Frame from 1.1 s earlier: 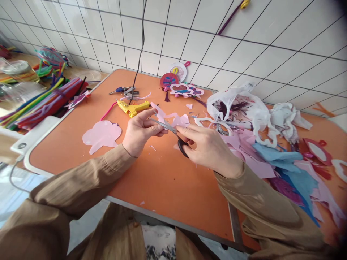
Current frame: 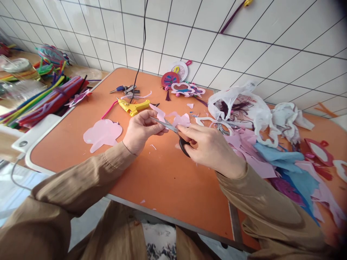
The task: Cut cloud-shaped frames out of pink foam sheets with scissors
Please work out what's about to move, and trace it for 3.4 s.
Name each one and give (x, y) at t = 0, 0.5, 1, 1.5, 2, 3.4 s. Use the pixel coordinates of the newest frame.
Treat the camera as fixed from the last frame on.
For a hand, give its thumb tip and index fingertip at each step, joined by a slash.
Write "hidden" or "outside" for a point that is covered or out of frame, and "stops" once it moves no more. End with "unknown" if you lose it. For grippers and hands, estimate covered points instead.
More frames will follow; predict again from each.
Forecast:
left hand: (171, 126)/(158, 118) (170, 126)/(159, 123) (169, 127)/(159, 124) (170, 128)/(160, 116) (170, 128)/(160, 115) (165, 126)/(162, 126)

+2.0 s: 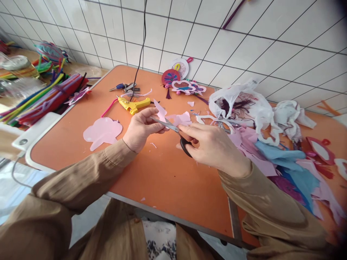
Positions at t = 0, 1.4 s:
left hand: (171, 125)/(160, 113) (165, 124)/(162, 124)

